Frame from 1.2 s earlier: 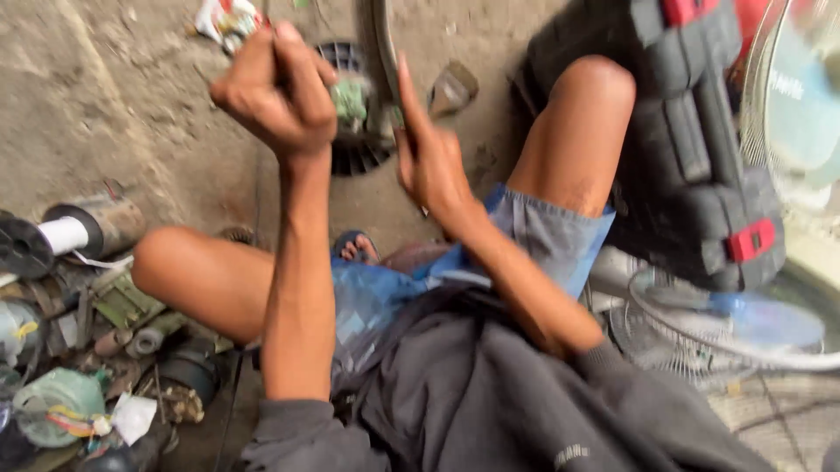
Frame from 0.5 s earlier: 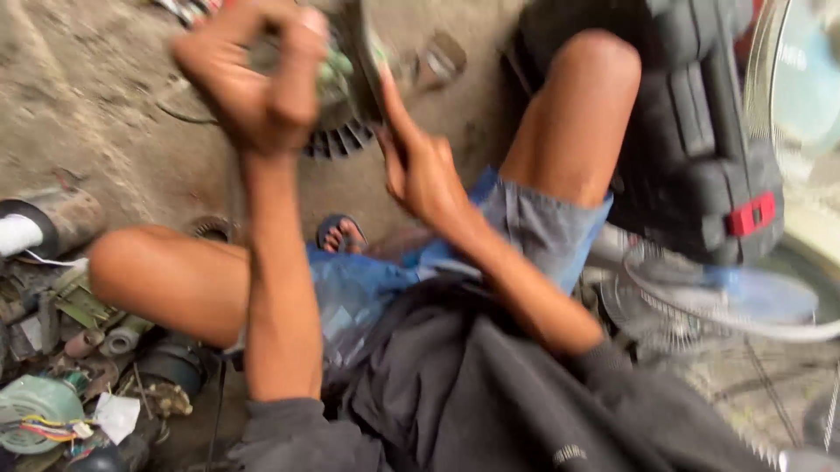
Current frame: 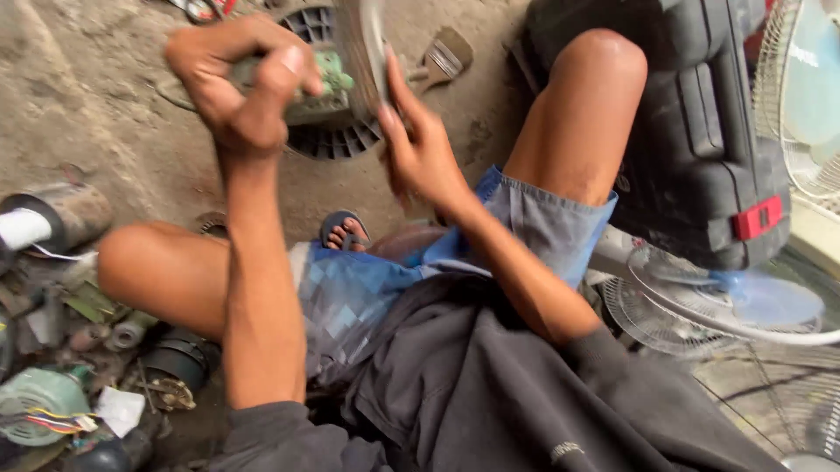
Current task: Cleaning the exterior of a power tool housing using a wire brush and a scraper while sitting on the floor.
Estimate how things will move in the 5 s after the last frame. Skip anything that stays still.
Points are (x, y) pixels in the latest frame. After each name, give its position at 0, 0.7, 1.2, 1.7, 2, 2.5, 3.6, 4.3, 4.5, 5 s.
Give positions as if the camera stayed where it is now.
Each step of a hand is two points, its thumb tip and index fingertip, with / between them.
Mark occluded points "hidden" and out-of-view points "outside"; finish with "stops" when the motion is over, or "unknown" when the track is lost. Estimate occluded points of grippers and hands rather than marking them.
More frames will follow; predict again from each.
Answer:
green electric drill: (325, 85) (307, 79) (306, 64) (299, 34) (320, 35) (306, 23) (282, 11) (269, 15) (267, 21) (268, 29)
wire brush: (371, 66) (359, 95) (367, 91) (341, 48) (353, 119) (350, 65) (330, 83) (319, 67) (311, 7) (306, 5)
left hand: (286, 47)/(307, 64) (222, 50)/(260, 61) (229, 14)/(271, 31) outside outside/(303, 20) outside outside/(232, 8) outside outside/(208, 4) outside/(208, 4)
right hand: (383, 118)/(388, 55) (375, 164)/(373, 97) (375, 144)/(381, 76) (349, 112)/(364, 41) (358, 169)/(374, 107) (350, 124)/(364, 56) (338, 137)/(347, 68) (334, 137)/(342, 67) (322, 75)/(331, 8) (313, 50)/outside

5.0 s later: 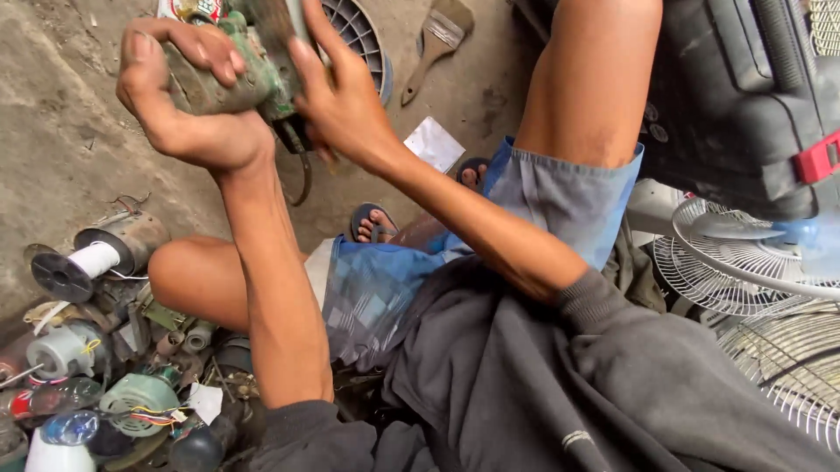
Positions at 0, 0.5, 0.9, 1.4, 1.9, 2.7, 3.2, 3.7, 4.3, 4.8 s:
green electric drill: (249, 68) (255, 46) (254, 51) (251, 55) (246, 58) (238, 49) (235, 53) (281, 174) (281, 96) (334, 66)
wire brush: (291, 29) (322, 107) (322, 104) (308, 70) (285, 24) outside outside (476, 81) (481, 12) outside
left hand: (136, 52)/(190, 58) (134, 52)/(185, 60) (137, 58)/(187, 67) (146, 62)/(194, 68) (131, 50)/(184, 56) (118, 38)/(172, 48) (112, 52)/(168, 59) (140, 163)/(203, 174) (81, 220)/(122, 213) (214, 164)/(229, 159)
right hand: (306, 72)/(304, 3) (335, 156)/(335, 85) (332, 161)/(334, 88) (328, 130)/(329, 63) (304, 65)/(298, 27) (317, 67)/outside (325, 69)/outside (462, 122)/(485, 77) (456, 43)/(488, 11) outside

